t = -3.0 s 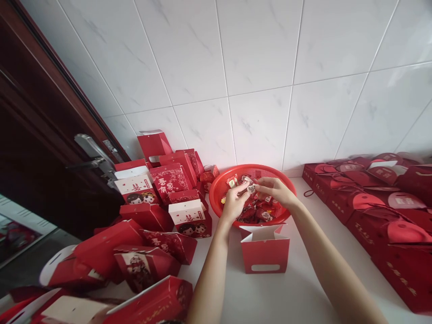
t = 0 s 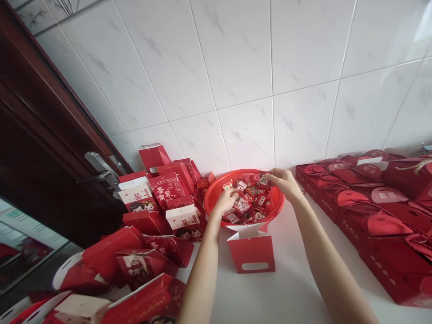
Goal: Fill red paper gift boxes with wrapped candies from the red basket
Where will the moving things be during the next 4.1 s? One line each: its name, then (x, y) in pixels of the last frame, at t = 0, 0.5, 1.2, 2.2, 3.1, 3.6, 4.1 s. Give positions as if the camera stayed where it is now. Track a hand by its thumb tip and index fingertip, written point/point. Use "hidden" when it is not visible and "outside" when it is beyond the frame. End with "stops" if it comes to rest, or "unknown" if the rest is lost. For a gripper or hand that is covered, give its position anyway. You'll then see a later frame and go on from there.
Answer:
bunch of red and white wrapped candies: (238, 194) (241, 189) (222, 189) (223, 189) (224, 191) stops
left hand: (240, 194)/(240, 192) (252, 187)/(253, 183) (225, 186)/(226, 191) (228, 186)/(228, 191) unknown
right hand: (262, 175)/(267, 179) (247, 182)/(252, 187) (248, 203)/(240, 198) (249, 210)/(247, 204) (237, 198)/(239, 195) (244, 219)/(244, 214) (245, 224)/(233, 215)

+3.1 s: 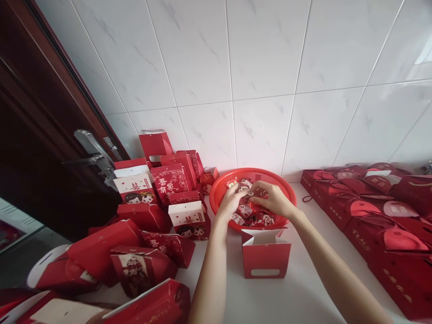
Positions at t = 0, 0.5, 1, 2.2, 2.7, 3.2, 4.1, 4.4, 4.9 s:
right hand: (250, 198)/(251, 195) (253, 220)/(252, 215) (252, 225)/(239, 214) (237, 224)/(237, 221) (247, 198)/(260, 195) (248, 194)/(255, 196) (253, 210)/(252, 207) (261, 206)/(254, 209) (262, 197)/(257, 198)

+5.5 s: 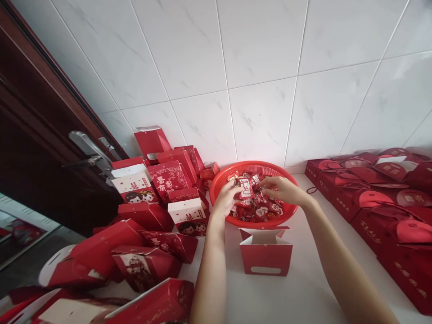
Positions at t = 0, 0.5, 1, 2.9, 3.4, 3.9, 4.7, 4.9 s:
bunch of red and white wrapped candies: (244, 187) (229, 185) (227, 186) (283, 175) (282, 175) (281, 174) (278, 178) (278, 178)
left hand: (245, 188)/(241, 180) (230, 177)/(229, 177) (227, 178)/(225, 176) (253, 174)/(248, 173) unknown
right hand: (262, 191)/(258, 190) (259, 182)/(256, 182) (254, 193)/(250, 192) (275, 169)/(279, 170) (274, 170)/(277, 170) (274, 170)/(278, 171) (271, 172)/(274, 172) (270, 172)/(273, 172)

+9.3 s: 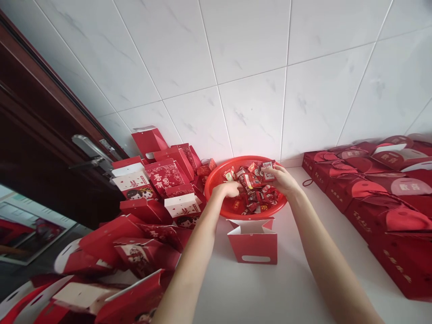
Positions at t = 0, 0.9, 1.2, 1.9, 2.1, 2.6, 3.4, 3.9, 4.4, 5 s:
bunch of red and white wrapped candies: (268, 171) (268, 171) (268, 171) (269, 171) (269, 172) (270, 170) (275, 168) stops
left hand: (238, 200)/(244, 196) (238, 196)/(244, 193) (255, 200)/(259, 199) (259, 213)/(259, 210) (259, 214)/(260, 210) (253, 192)/(252, 194) (257, 178)/(260, 174) (250, 200)/(248, 193) (263, 182)/(264, 179) (263, 185)/(266, 183)
right hand: (259, 170)/(261, 168) (259, 168)/(262, 167) (260, 168)/(262, 167) (259, 168)/(262, 167) (259, 168)/(262, 167) (261, 166)/(264, 166) (266, 163)/(269, 163) (268, 161)/(272, 162) stops

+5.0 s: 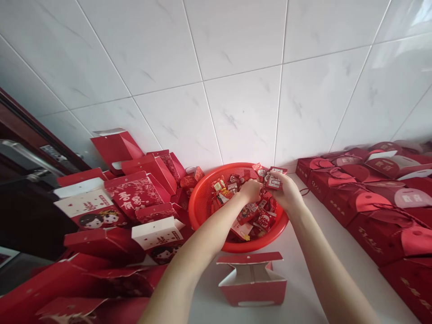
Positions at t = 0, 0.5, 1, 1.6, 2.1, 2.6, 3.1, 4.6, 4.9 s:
bunch of red and white wrapped candies: (274, 179) (279, 178) (279, 177) (280, 179) (279, 176) (270, 183) (283, 188) (264, 256) (271, 238)
small red and white wrapped candy: hidden hidden hidden hidden (249, 162) (234, 186) (235, 201) (227, 260) hidden
left hand: (258, 197)/(261, 194) (242, 188)/(245, 189) (250, 185)/(252, 178) (255, 190)/(254, 185) (246, 171)/(253, 165) (237, 196)/(229, 173) (233, 212)/(226, 184) (236, 286)/(247, 268) (236, 284)/(247, 254)
right hand: (268, 171)/(270, 171) (275, 169)/(278, 169) (275, 169)/(279, 169) (275, 170)/(278, 170) (272, 169)/(274, 169) (259, 175)/(260, 174) (256, 199)/(263, 186) (261, 268)/(247, 264) (255, 254)/(251, 243)

